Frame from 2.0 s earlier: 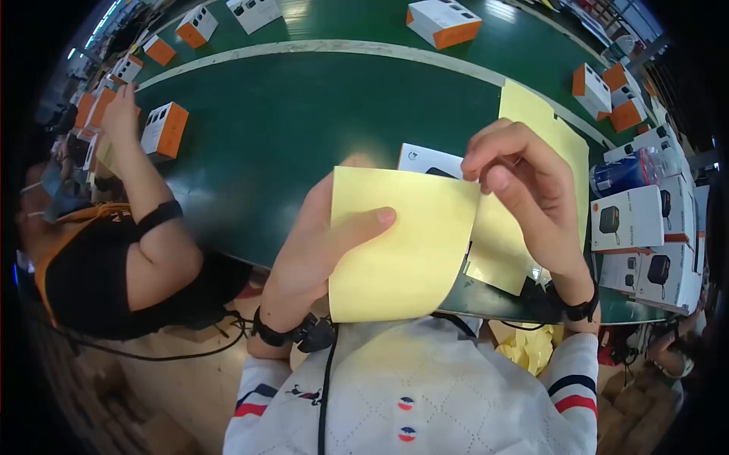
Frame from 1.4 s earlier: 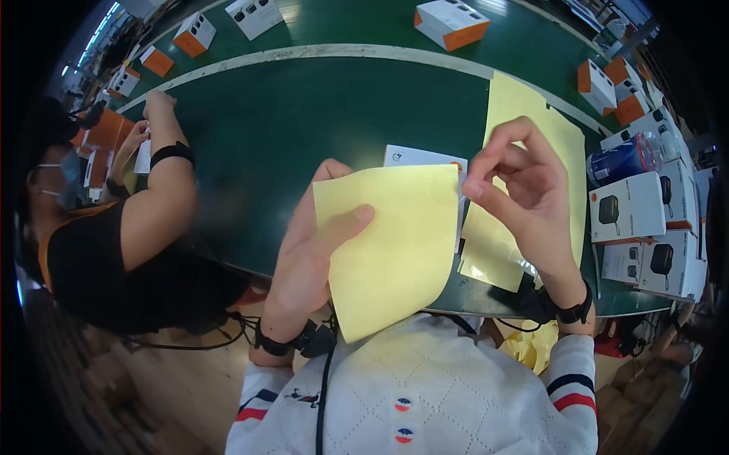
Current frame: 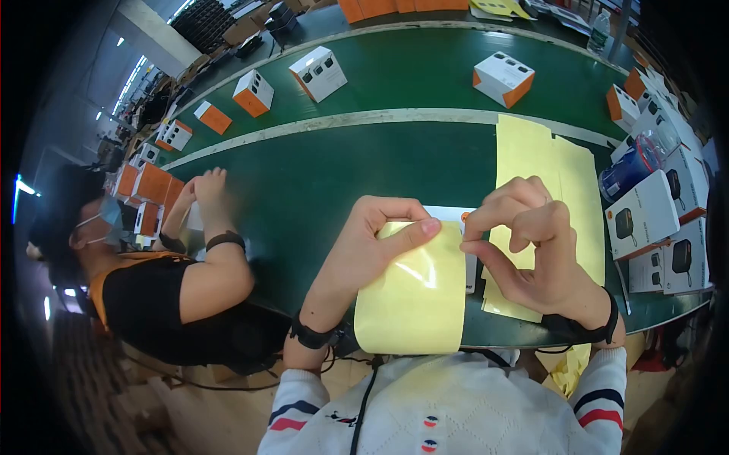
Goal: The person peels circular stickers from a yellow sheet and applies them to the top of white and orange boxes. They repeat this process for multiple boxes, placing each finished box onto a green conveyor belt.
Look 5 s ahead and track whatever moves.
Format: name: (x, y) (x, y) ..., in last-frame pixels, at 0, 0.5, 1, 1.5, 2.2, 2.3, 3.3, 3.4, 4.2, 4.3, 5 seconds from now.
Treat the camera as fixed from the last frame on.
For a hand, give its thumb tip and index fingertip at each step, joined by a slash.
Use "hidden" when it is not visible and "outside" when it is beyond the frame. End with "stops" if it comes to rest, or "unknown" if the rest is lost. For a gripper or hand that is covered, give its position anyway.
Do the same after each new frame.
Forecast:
yellow sticker sheet: (412, 287) (347, 291) (323, 278) (323, 300) (279, 336) (299, 352) (297, 354) (302, 353) (339, 353) (347, 354) (322, 363)
white and orange box: (318, 74) (318, 74) (318, 74) (328, 71) (302, 240) (341, 260) (333, 286) (337, 284) (356, 294) (359, 297) (359, 351)
clear round sticker: hidden (358, 164) hidden hidden (225, 148) (256, 193) (327, 274) (323, 284) (356, 288) (360, 293) (348, 341)
left hand: (438, 221)/(434, 240) (324, 219)/(327, 235) (297, 218)/(294, 218) (300, 237)/(296, 231) (331, 303)/(279, 217) (332, 301)/(291, 225) (330, 319)/(320, 286) (334, 321)/(335, 313) (351, 330)/(354, 314) (352, 328)/(358, 324) (345, 388)/(350, 358)
right hand: (471, 239)/(505, 237) (390, 145)/(410, 90) (319, 79)/(295, 41) (349, 74)/(303, 27) (311, 294)/(274, 44) (323, 304)/(314, 28) (335, 267)/(318, 109) (329, 269)/(306, 126) (374, 264)/(350, 182) (379, 272)/(353, 200) (375, 325)/(368, 276)

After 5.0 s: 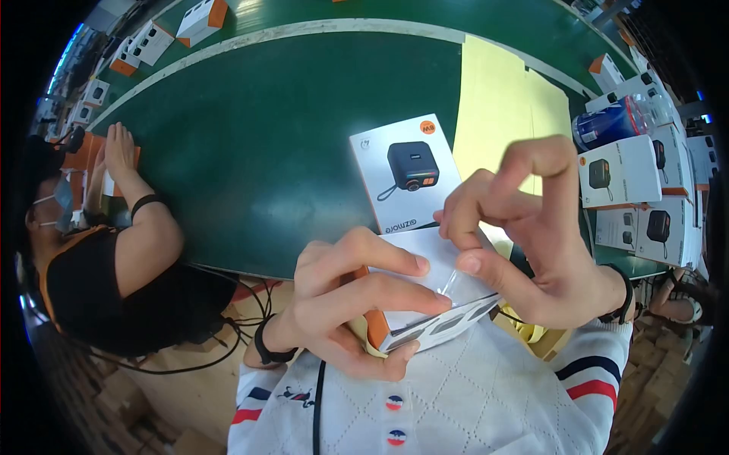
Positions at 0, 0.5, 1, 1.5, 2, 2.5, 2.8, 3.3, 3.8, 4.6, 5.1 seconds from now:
yellow sticker sheet: (382, 319) (355, 332) (341, 329) (318, 316) (341, 300) (326, 278) (334, 283) (375, 324) (362, 329) (340, 306) (309, 269)
white and orange box: (431, 290) (428, 303) (418, 302) (396, 293) (403, 214) (561, 6) stops
white and orange box: outside outside outside outside outside outside outside (410, 165) (393, 180) (311, 188) (202, 96)
clear round sticker: (451, 280) (447, 303) (440, 308) hidden hidden hidden hidden hidden hidden hidden hidden
left hand: (410, 343)/(424, 302) (398, 343)/(428, 319) (384, 342)/(405, 310) (360, 338)/(395, 295) (325, 223)/(321, 159) (243, 185)/(267, 206) (276, 164)/(285, 161) (411, 254)/(376, 112) (399, 270)/(335, 132) (385, 258)/(323, 132) (339, 219)/(285, 86)
right hand: (466, 251)/(502, 182) (479, 294)/(560, 259) (582, 197)/(613, 160) (486, 316)/(518, 95) (424, 178)/(500, 3) outside outside (452, 359)/(398, 296) (470, 276)/outside (396, 262)/(312, 156) (386, 242)/(307, 124)

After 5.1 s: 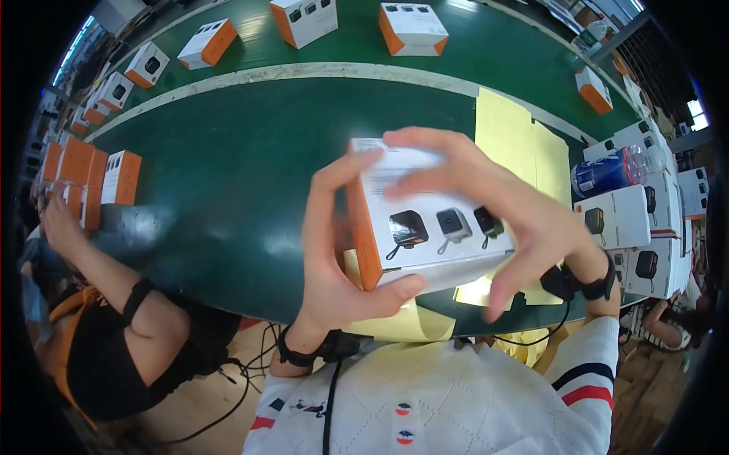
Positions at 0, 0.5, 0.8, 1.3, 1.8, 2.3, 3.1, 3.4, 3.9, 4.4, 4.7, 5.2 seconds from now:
yellow sticker sheet: (399, 320) (400, 277) (442, 284) (496, 272) (477, 315) (449, 315) (460, 323) (452, 335) (427, 317) (374, 285) (343, 306) outside
white and orange box: (427, 216) (538, 66) (624, 107) stops
white and orange box: (304, 19) (304, 19) (304, 19) (304, 19) (304, 19) (304, 19) (304, 19) (304, 19) (304, 19) (473, 33) (468, 25) (428, 350)
clear round sticker: hidden hidden hidden hidden hidden hidden (585, 138) (470, 186) (502, 139) (528, 122) (564, 100) hidden
left hand: (421, 280)/(375, 156) (399, 172)/(387, 156) (445, 164)/(443, 147) (506, 268)/(500, 247) (493, 303)/(500, 283) (447, 285)/(477, 283) (411, 288)/(448, 292) (424, 279)/(431, 284) (340, 240)/(389, 266) (325, 248)/(322, 203) (286, 256)/(206, 206) (451, 369)/(363, 357)
right hand: (462, 299)/(403, 201) (520, 73)/(532, 53) (494, 237)/(494, 135) (535, 261)/(553, 230) (510, 293)/(522, 282) (503, 283)/(503, 294) (454, 277)/(559, 197) (456, 291)/(479, 258) (446, 278)/(472, 204) (456, 15)/outside (459, 24)/outside unknown

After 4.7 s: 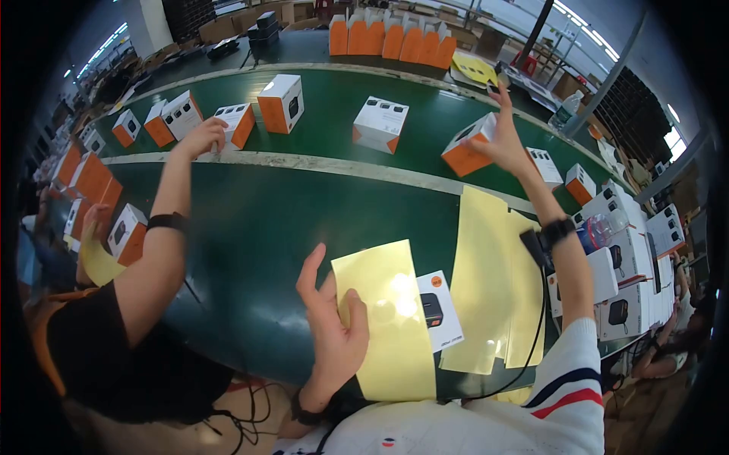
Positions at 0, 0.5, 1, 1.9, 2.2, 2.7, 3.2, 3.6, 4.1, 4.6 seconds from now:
yellow sticker sheet: (387, 318) (425, 416) (376, 435) (348, 426) (343, 427) (331, 423) (294, 371) (250, 327) (253, 323) (250, 313)
white and orange box: (469, 146) (447, 322) (389, 344) (384, 350) (385, 349) (381, 337) (301, 270) (384, 128) (423, 172) (423, 172)
white and orange box: (280, 102) (280, 102) (280, 102) (280, 102) (280, 102) (280, 102) (280, 102) (280, 102) (321, 102) (291, 370)
clear round sticker: (479, 216) (485, 205) (469, 196) (440, 181) (444, 195) (388, 149) (354, 125) hidden hidden hidden
clear round sticker: hidden (538, 230) (493, 274) (414, 335) (397, 342) (371, 335) hidden hidden hidden hidden
left hand: (350, 289)/(315, 246) (453, 356)/(422, 300) (391, 385)/(340, 317) (370, 387)/(342, 294) (370, 392)/(341, 291) (359, 388)/(327, 287) (296, 348)/(251, 243) (229, 294)/(204, 263) (233, 302)/(240, 281) (270, 344)/(245, 256)
right hand: (464, 143)/(500, 80) (420, 370)/(520, 237) (465, 360)/(564, 124) (424, 331)/(439, 194) (422, 345)/(452, 201) (401, 316)/(423, 220) (345, 202)/(376, 138) (424, 114)/(439, 93) (363, 91)/(384, 57) (365, 393)/(324, 304)

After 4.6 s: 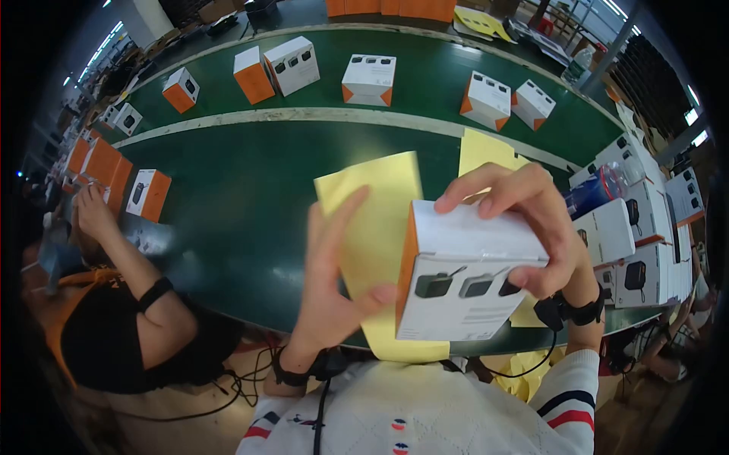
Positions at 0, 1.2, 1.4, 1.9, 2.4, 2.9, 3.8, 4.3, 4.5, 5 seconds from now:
yellow sticker sheet: (374, 245) (394, 213) (395, 212) (381, 215) (372, 189) (356, 244) (381, 307) (377, 321) (379, 309) (391, 290)
white and orange box: (467, 270) (424, 291) (423, 288) (412, 291) (404, 268) (528, 110) (529, 128) stops
clear round sticker: hidden (462, 269) (456, 266) (431, 274) (429, 235) hidden hidden hidden hidden hidden
left hand: (396, 272)/(364, 190) (422, 314)/(409, 267) (422, 310)/(406, 263) (409, 313)/(397, 266) (365, 261)/(365, 197) (324, 228)/(321, 199) (365, 293)/(389, 258) (363, 277)/(394, 254) (365, 270)/(395, 250) (370, 254)/(402, 240)
right hand: (511, 284)/(486, 210) (490, 295)/(497, 283) (484, 291)/(493, 276) (443, 261)/(441, 225) (452, 251)/(431, 213) (549, 100)/(546, 107) (432, 281)/(424, 262) (446, 290)/(427, 270) (455, 299)/(434, 278) (452, 273)/(435, 263)

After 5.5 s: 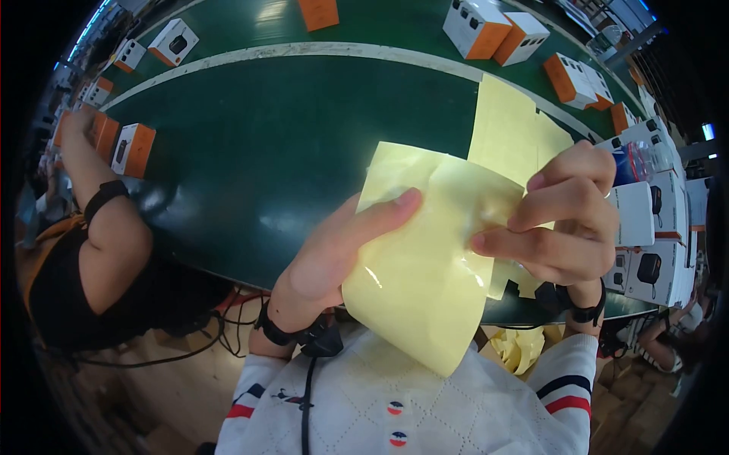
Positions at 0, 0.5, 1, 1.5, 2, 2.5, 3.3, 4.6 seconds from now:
yellow sticker sheet: (427, 250) (384, 222) (347, 197) (427, 323) (430, 347) (432, 355) (368, 199) (463, 243)
white and orange box: (476, 27) (476, 27) (482, 22) (463, 249) (446, 271) (460, 291) (528, 51) (583, 95)
clear round sticker: hidden hidden hidden (497, 152) (498, 281) (501, 284) hidden hidden
left hand: (407, 189)/(438, 188) (359, 167)/(348, 129) (289, 145)/(303, 115) (455, 298)/(446, 225) (438, 302)/(439, 252) (449, 314)/(449, 249) (312, 176)/(307, 129) (430, 251)/(427, 269)
right hand: (491, 250)/(478, 242) (523, 20)/outside (489, 31)/outside (519, 299)/(561, 176) (516, 304)/(525, 295) (512, 304)/(499, 270) (553, 49)/(549, 56) (469, 260)/(467, 243)

